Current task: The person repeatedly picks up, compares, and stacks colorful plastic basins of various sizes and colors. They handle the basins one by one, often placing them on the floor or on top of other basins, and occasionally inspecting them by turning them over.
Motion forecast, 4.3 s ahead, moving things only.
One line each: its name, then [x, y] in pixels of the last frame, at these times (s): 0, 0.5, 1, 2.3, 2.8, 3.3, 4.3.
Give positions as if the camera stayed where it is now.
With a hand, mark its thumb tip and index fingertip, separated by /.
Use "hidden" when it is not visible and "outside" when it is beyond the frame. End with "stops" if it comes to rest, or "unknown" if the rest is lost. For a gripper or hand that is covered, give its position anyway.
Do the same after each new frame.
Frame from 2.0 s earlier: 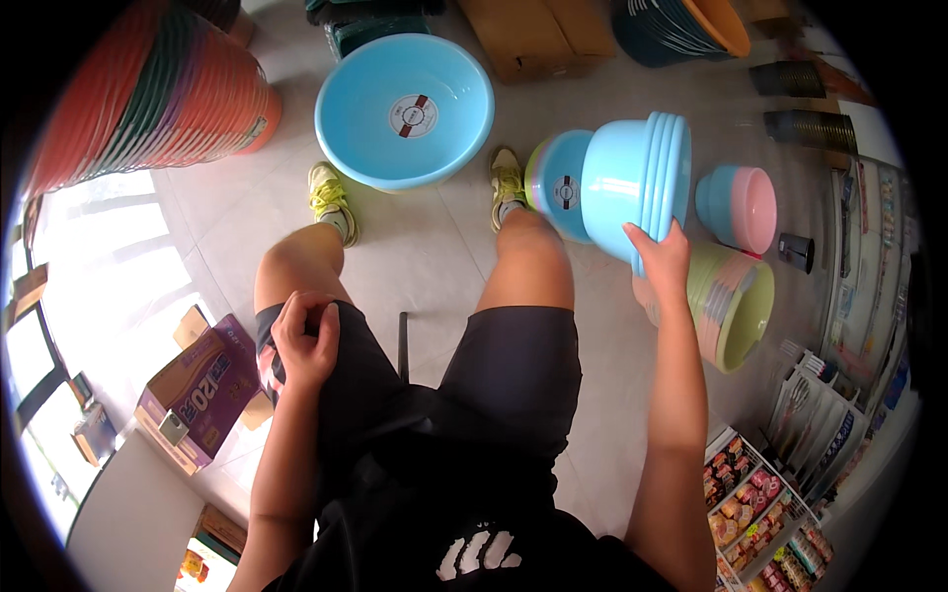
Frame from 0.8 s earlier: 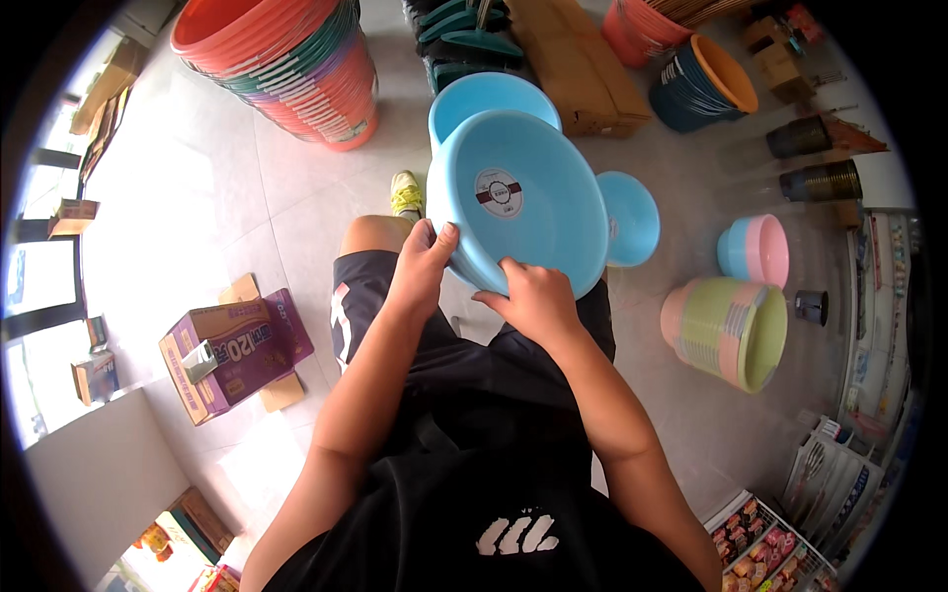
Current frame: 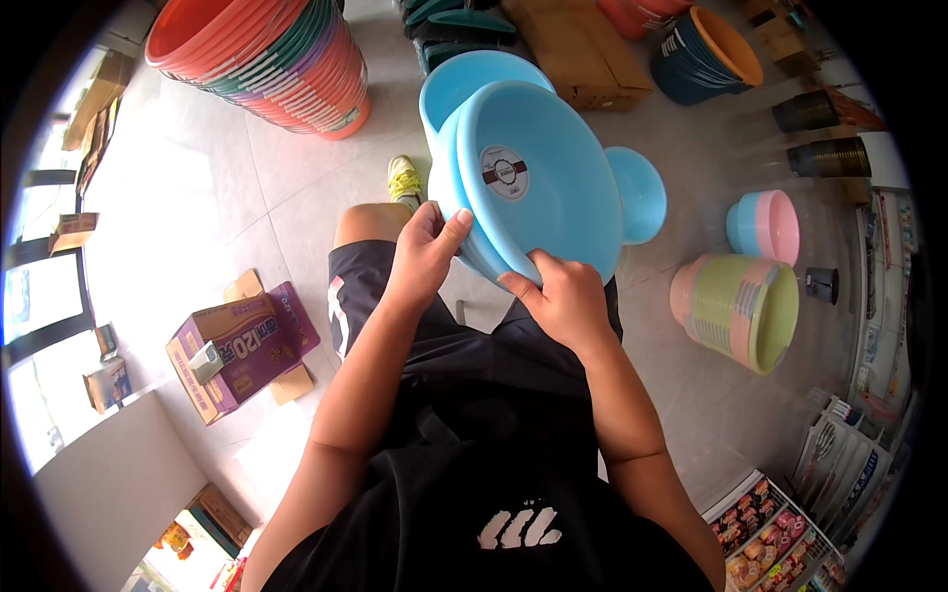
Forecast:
light blue plastic basin: [539, 184] [641, 174] [719, 226] [490, 103] [490, 102] [521, 63] [521, 63]
light blue plastic basin: [453, 189] [499, 185] [492, 175] [331, 126] [350, 122] [440, 105] [575, 181]
left hand: [466, 210]/[464, 220] [445, 192]/[443, 197] [412, 190]/[417, 187] [292, 205]/[292, 195] [307, 204]/[304, 191] [411, 179]/[392, 178] [500, 199]/[478, 225]
right hand: [503, 277]/[533, 273] [696, 237]/[670, 234] [773, 269]/[761, 253] [477, 179]/[488, 164] [483, 176]/[486, 156] [461, 236]/[472, 184] [529, 252]/[536, 246]

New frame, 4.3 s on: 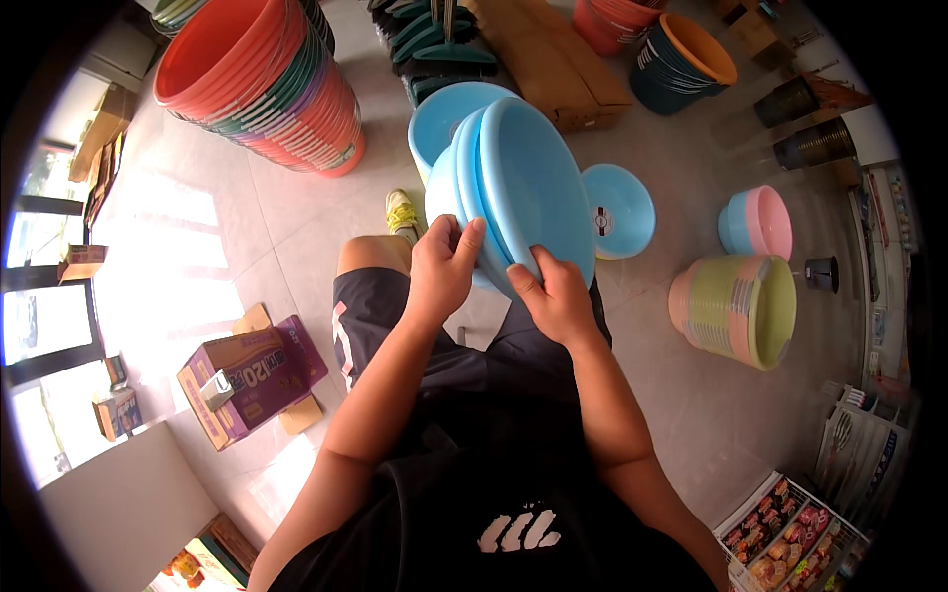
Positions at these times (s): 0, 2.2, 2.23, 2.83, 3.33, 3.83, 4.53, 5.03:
light blue plastic basin: [533, 192] [461, 120] stops
light blue plastic basin: [468, 192] [337, 160] [338, 160] [363, 152] [551, 170] [627, 204] [670, 226] [492, 95]
light blue plastic basin: hidden hidden hidden hidden [474, 172] [514, 187] [395, 180] [320, 190]
left hand: [480, 219]/[464, 246] [296, 259]/[305, 240] [297, 258]/[306, 239] [330, 239]/[329, 224] [500, 219]/[498, 235] [494, 210]/[492, 228] [319, 239]/[325, 228] [292, 267]/[298, 247]
right hand: [509, 266]/[518, 261] [453, 196]/[470, 187] [453, 196]/[470, 188] [494, 218]/[499, 199] [501, 263]/[518, 243] [656, 255]/[637, 240] [695, 274]/[692, 268] [510, 164]/[520, 156]

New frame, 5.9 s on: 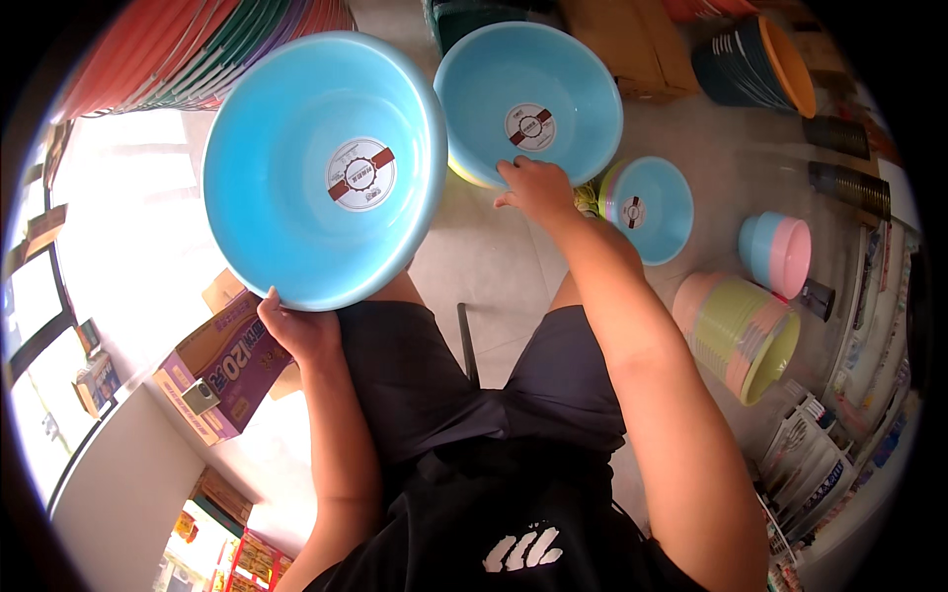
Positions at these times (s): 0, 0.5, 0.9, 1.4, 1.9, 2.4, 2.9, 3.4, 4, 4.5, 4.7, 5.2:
light blue plastic basin: [529, 108] [623, 192] [623, 192] hidden hidden hidden hidden hidden hidden hidden hidden hidden
light blue plastic basin: [324, 172] [490, 75] [524, 97] [512, 111] [520, 123] [525, 118] [525, 113] [536, 117] stops
light blue plastic basin: [652, 210] [652, 210] [652, 210] [652, 210] [651, 203] [666, 201] [695, 203] [794, 354] [649, 497] [680, 523] [694, 539] [705, 571]
purple plastic basin: hidden hidden hidden hidden hidden hidden [674, 205] [774, 324] [570, 320] [590, 316] [608, 322] [620, 332]
purple plastic basin: hidden hidden hidden hidden hidden hidden [649, 201] [733, 294] [519, 317] [548, 313] [563, 317] [572, 326]
left hand: [272, 289]/[280, 256] [393, 138]/[402, 118] [453, 127]/[453, 127] [441, 150]/[437, 176] [446, 146]/[441, 172] [455, 148]/[449, 176] [460, 150]/[450, 175] [534, 269]/[516, 265] [570, 411]/[535, 389] [575, 400]/[552, 382] [587, 405]/[555, 393] [595, 408]/[555, 408]
right hand: [498, 202]/[512, 177] [647, 255]/[658, 243] [622, 327]/[623, 325] [606, 256]/[620, 243] [600, 237]/[612, 236] [619, 220]/[630, 222] [653, 220]/[659, 220] [726, 349]/[732, 328] [534, 413]/[559, 399] [550, 427]/[575, 406] [565, 432]/[585, 413] [587, 442]/[598, 417]

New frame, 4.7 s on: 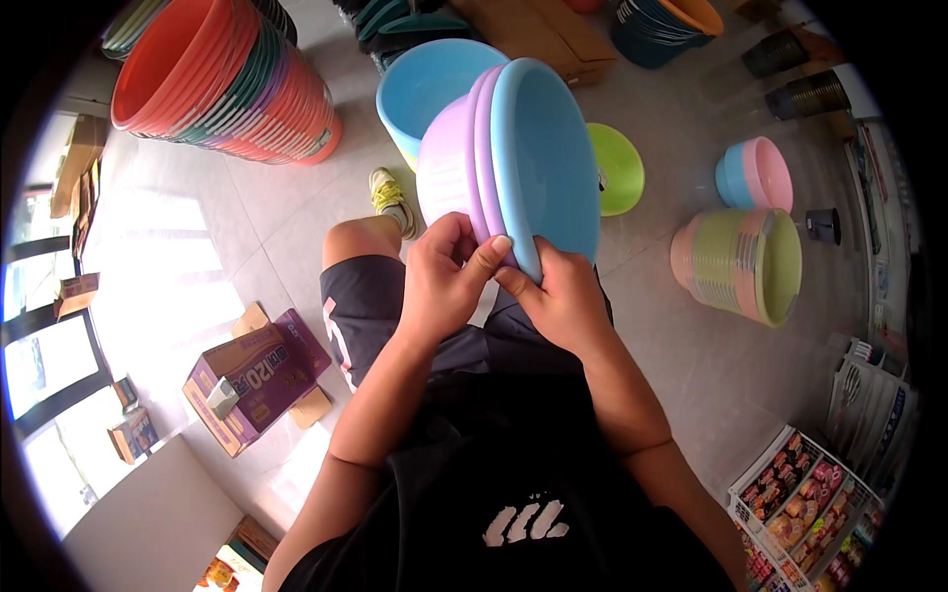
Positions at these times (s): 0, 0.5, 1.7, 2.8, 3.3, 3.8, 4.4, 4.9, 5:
light blue plastic basin: [548, 172] [560, 165] [708, 250] [413, 79] [403, 78] stops
purple plastic basin: [486, 160] [494, 158] [333, 158] [288, 167] [311, 158] [458, 141] [567, 203] [684, 177] [721, 186]
purple plastic basin: [446, 163] [449, 161] [311, 262] hidden hidden hidden [460, 176] [452, 185] [429, 178]
left hand: [504, 239]/[481, 249] [511, 239]/[478, 252] [277, 241]/[291, 227] [269, 260]/[275, 240] [278, 252]/[286, 233] [394, 207]/[416, 225] [478, 236]/[496, 262] [352, 217]/[374, 225] [320, 226]/[340, 223]
right hand: [492, 271]/[517, 262] [509, 265]/[528, 259] [732, 257]/[729, 254] [454, 157]/[466, 145] [460, 164]/[459, 137] [447, 284]/[462, 231] [522, 309]/[538, 287] [797, 271]/[776, 232] [818, 275]/[799, 236]

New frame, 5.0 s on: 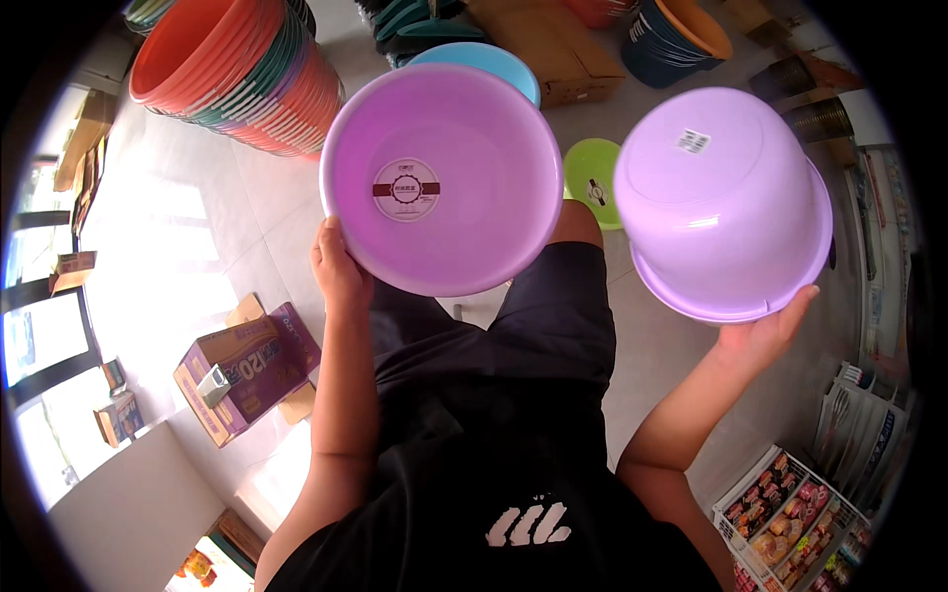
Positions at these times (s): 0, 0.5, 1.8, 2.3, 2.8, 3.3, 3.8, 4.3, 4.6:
purple plastic basin: [721, 204] [702, 177] [469, 94] [510, 113] [510, 113] hidden hidden hidden hidden
purple plastic basin: [441, 179] [332, 167] [327, 157] [384, 86] [455, 71] [461, 97] [434, 122] [442, 138] [457, 109]
lime green plastic basin: [592, 181] [592, 181] [592, 181] [592, 181] [592, 181] [592, 181] [592, 181] [602, 173] [622, 162]
left hand: [330, 218]/[350, 216] [273, 244]/[288, 228] [283, 244]/[293, 225] [330, 151]/[334, 156] [402, 109]/[404, 113] [404, 136]/[406, 159] [375, 145]/[391, 150] [373, 145]/[393, 148] [385, 143]/[404, 158]
right hand: [810, 290]/[793, 254] [698, 215]/[711, 210] [464, 171]/[460, 144] [621, 244]/[634, 234] [576, 343]/[574, 341] [575, 266]/[579, 266] [565, 228]/[576, 214] [576, 211]/[584, 208] [608, 197]/[610, 192]

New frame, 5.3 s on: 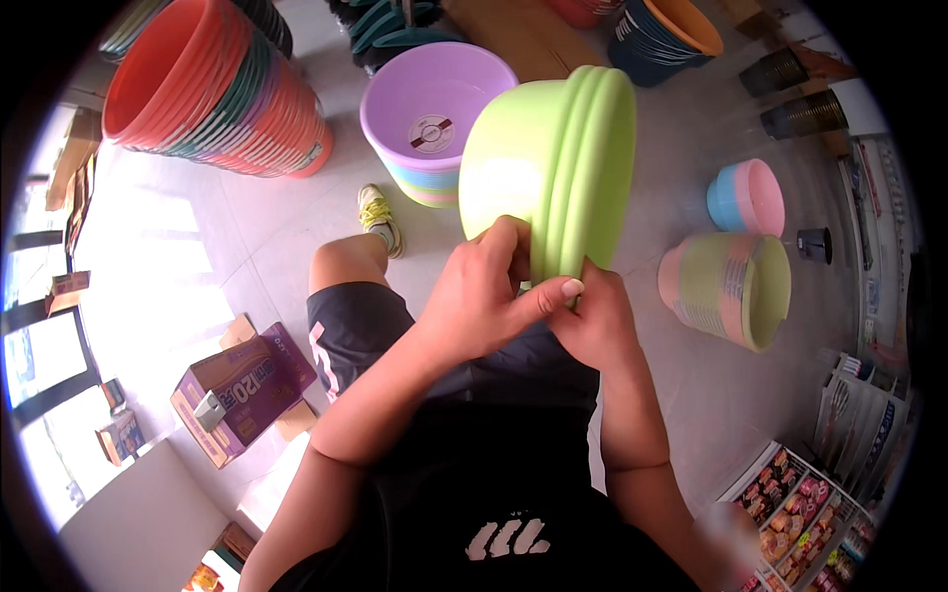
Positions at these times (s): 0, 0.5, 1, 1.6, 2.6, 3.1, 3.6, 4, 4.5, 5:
lime green plastic basin: [600, 178] [471, 211] [500, 209] [650, 227] [584, 104] [449, 95] [445, 100] [447, 103] [465, 88] [465, 88]
nested lime green plastic basins: [518, 170] [387, 213] [413, 212] [452, 209] [274, 204] [274, 206] [287, 198] [290, 196] [312, 188] [352, 197]
left hand: [557, 276]/[516, 252] [434, 271]/[420, 272] [464, 272]/[434, 283] [411, 239]/[392, 243] [266, 285]/[268, 267] [264, 289]/[268, 269] [267, 283]/[270, 263] [271, 280]/[268, 260] [286, 265]/[279, 254] [268, 287]/[270, 259]
right hand: [532, 287]/[543, 252] [434, 313]/[457, 289] [473, 305]/[494, 288] [746, 284]/[729, 256] [591, 160]/[606, 155] [433, 160]/[448, 149] [437, 170]/[447, 159] [439, 172]/[449, 160] [472, 227]/[474, 199] [510, 200]/[522, 165]

